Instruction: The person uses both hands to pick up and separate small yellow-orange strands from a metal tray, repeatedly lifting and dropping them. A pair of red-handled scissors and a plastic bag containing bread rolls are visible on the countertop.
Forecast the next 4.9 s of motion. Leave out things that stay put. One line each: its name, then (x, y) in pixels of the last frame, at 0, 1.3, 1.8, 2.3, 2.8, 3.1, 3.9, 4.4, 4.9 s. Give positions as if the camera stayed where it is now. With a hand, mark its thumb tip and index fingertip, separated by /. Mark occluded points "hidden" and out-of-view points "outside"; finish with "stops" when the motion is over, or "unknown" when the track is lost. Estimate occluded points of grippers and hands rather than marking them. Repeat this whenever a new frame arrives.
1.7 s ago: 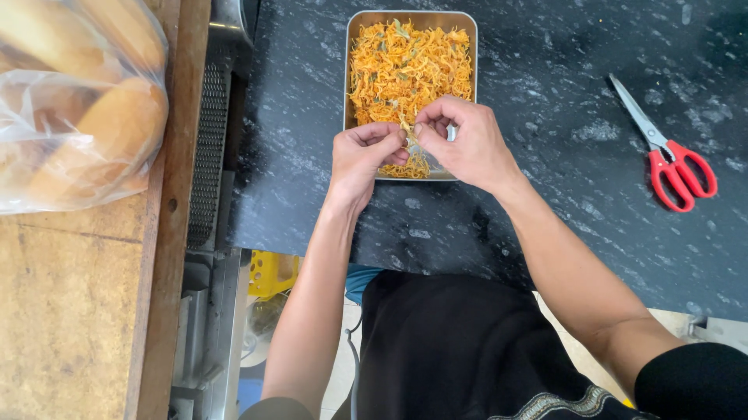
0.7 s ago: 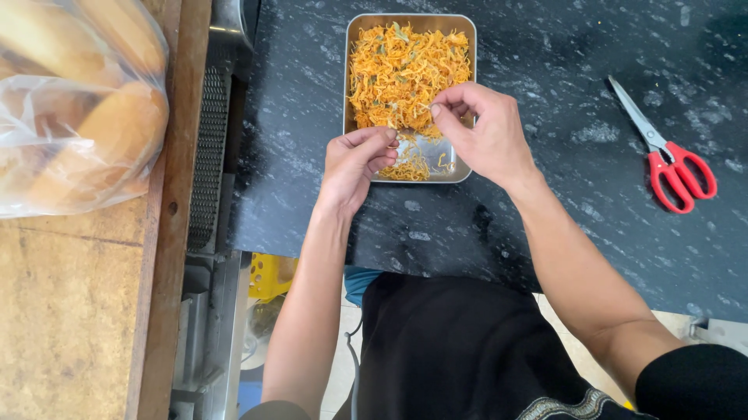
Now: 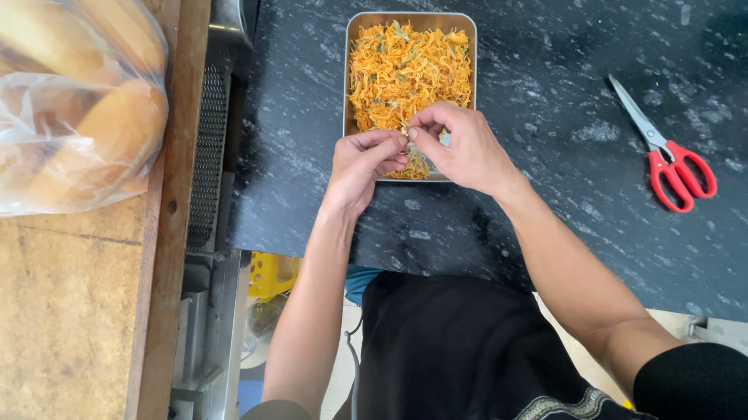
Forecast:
small pinch of yellow-orange strands: (404, 133) (404, 138) (404, 139) (405, 138) (409, 152) (410, 138) stops
left hand: (398, 140)/(404, 137) (399, 141)/(406, 139) (403, 141)/(407, 143) (390, 146)/(389, 148) (392, 149)/(390, 121) (403, 146)/(399, 118) (407, 144)/(399, 122) (405, 136)/(409, 131) (399, 140)/(402, 133)
right hand: (414, 135)/(417, 129) (414, 139)/(412, 130) (415, 144)/(417, 135) (430, 144)/(430, 135) (421, 158)/(419, 147) (412, 145)/(414, 134) (412, 139)/(415, 131) (417, 138)/(418, 132) (419, 136)/(419, 131)

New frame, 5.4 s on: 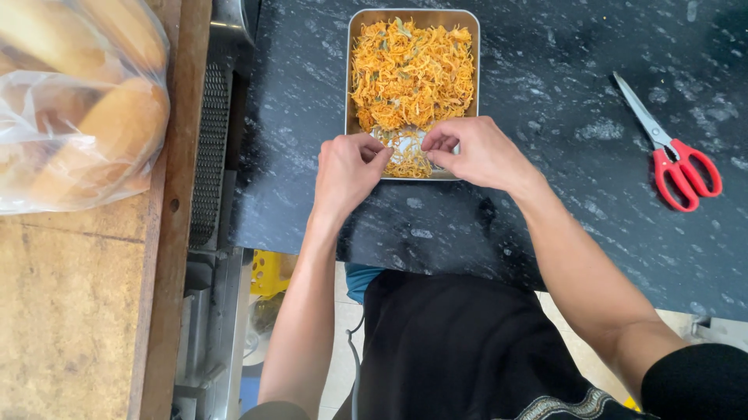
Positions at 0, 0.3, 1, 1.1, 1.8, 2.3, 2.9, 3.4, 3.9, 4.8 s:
small pinch of yellow-orange strands: (406, 148) hidden hidden hidden (397, 132) (404, 134) (405, 138) (406, 136) (400, 131) (405, 140)
left hand: (385, 151)/(379, 150) (372, 147)/(375, 138) (379, 144)/(376, 149) (382, 141)/(377, 145) (378, 142)/(375, 141) (399, 145)/(402, 145) (401, 147)/(404, 145) (402, 140)/(401, 134) (384, 140)/(383, 136) (398, 143)/(397, 139)
right hand: (432, 156)/(428, 146) (421, 149)/(408, 137) (413, 149)/(402, 147) (414, 142)/(406, 135) (422, 128)/(420, 123) (415, 135)/(414, 129) (412, 140)/(412, 136) (411, 139)/(414, 135) (418, 131)/(419, 126) (418, 143)/(417, 137)

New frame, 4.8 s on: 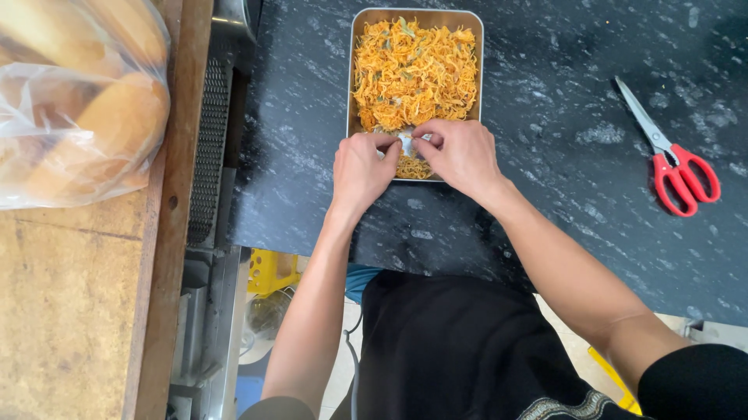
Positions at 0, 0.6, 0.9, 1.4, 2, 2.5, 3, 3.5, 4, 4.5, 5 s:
small pinch of yellow-orange strands: (406, 140) (410, 137) (409, 137) (408, 129) (418, 131) (403, 153) (406, 144) (410, 135) (413, 126) (405, 127) (411, 127)
left hand: (399, 142)/(398, 139) (403, 138)/(402, 135) (404, 139)/(402, 139) (376, 134)/(373, 135) (407, 145)/(403, 137) (380, 148)/(370, 150) (390, 152)/(394, 144) (397, 149)/(394, 147) (403, 127)/(408, 124) (399, 125)/(405, 128) (392, 124)/(398, 125)
right hand: (418, 143)/(417, 136) (413, 146)/(416, 136) (416, 142)/(414, 135) (440, 119)/(437, 117) (432, 132)/(430, 129) (426, 150)/(427, 143) (409, 146)/(406, 140) (416, 141)/(413, 131) (420, 127)/(418, 121) (410, 126)/(411, 121) (431, 126)/(431, 124)

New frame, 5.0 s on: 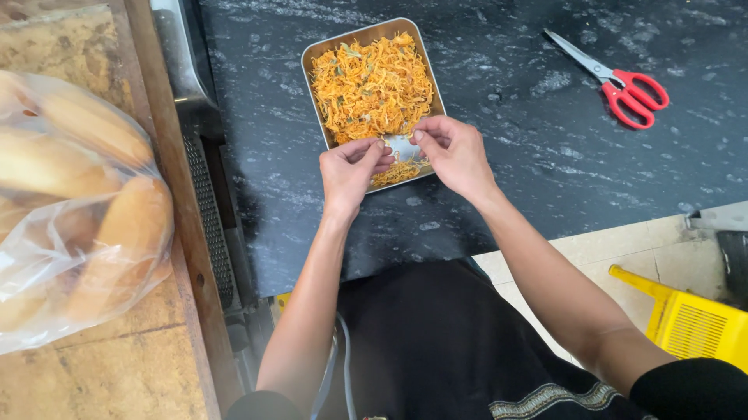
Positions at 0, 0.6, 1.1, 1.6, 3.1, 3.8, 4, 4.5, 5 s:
tangled clump of yellow-orange strands: hidden hidden hidden (384, 119) (382, 132) (397, 123) (394, 119) (387, 133) (391, 134)
left hand: (379, 143)/(384, 141) (391, 153)/(394, 153) (391, 142)/(393, 135) (389, 124)/(388, 106) (372, 128)/(384, 115) (387, 99)/(408, 103) (384, 104)/(395, 103) (402, 121)/(407, 122) (406, 132)/(413, 124)
right hand: (416, 133)/(414, 129) (410, 142)/(412, 140) (428, 113)/(422, 97) (428, 113)/(429, 104) (416, 144)/(422, 133) (413, 132)/(410, 119) (420, 126)/(415, 107) (435, 110)/(432, 89) (418, 133)/(419, 122)

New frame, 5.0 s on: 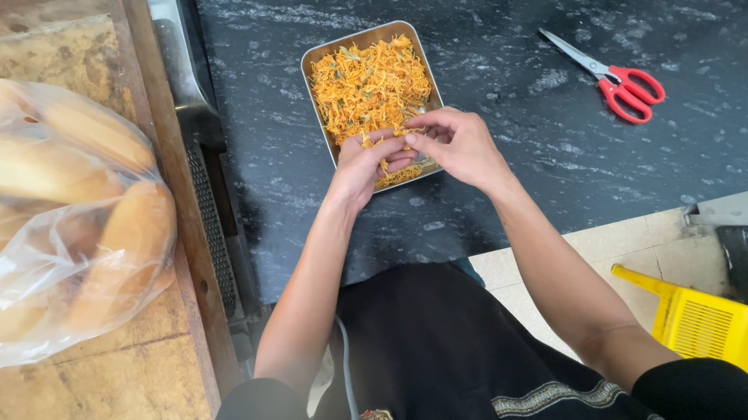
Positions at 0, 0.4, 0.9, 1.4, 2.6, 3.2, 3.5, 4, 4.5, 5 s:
right hand: (412, 140)/(413, 129) (429, 117)/(426, 116) (417, 133)/(415, 132) (426, 123)/(425, 122) (420, 131)/(419, 132) (421, 135)/(422, 131) (433, 128)/(434, 125) (425, 132)/(427, 130) (428, 131)/(432, 127) (421, 130)/(423, 126)

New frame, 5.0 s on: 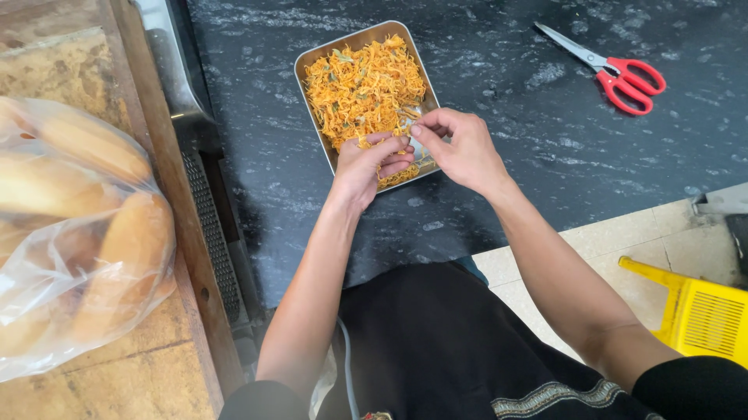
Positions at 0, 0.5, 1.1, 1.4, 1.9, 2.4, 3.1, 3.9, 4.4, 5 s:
tangled clump of yellow-orange strands: (381, 141) (385, 141) (378, 141) (376, 141) (378, 143) (365, 140) (377, 138) (363, 144) stops
left hand: (400, 140)/(404, 139) (407, 144)/(409, 144) (401, 141)/(404, 140) (394, 141)/(400, 140) (400, 143)/(405, 144) (387, 135)/(390, 134) (402, 136)/(404, 134) (384, 144)/(384, 146) (376, 140)/(379, 140) (386, 137)/(391, 137)
right hand: (415, 130)/(418, 126) (418, 130)/(418, 128) (426, 113)/(424, 116) (418, 138)/(413, 130) (413, 139)/(415, 132) (428, 120)/(427, 115) (414, 136)/(418, 136) (429, 138)/(425, 131) (404, 139)/(402, 137) (408, 129)/(407, 122)

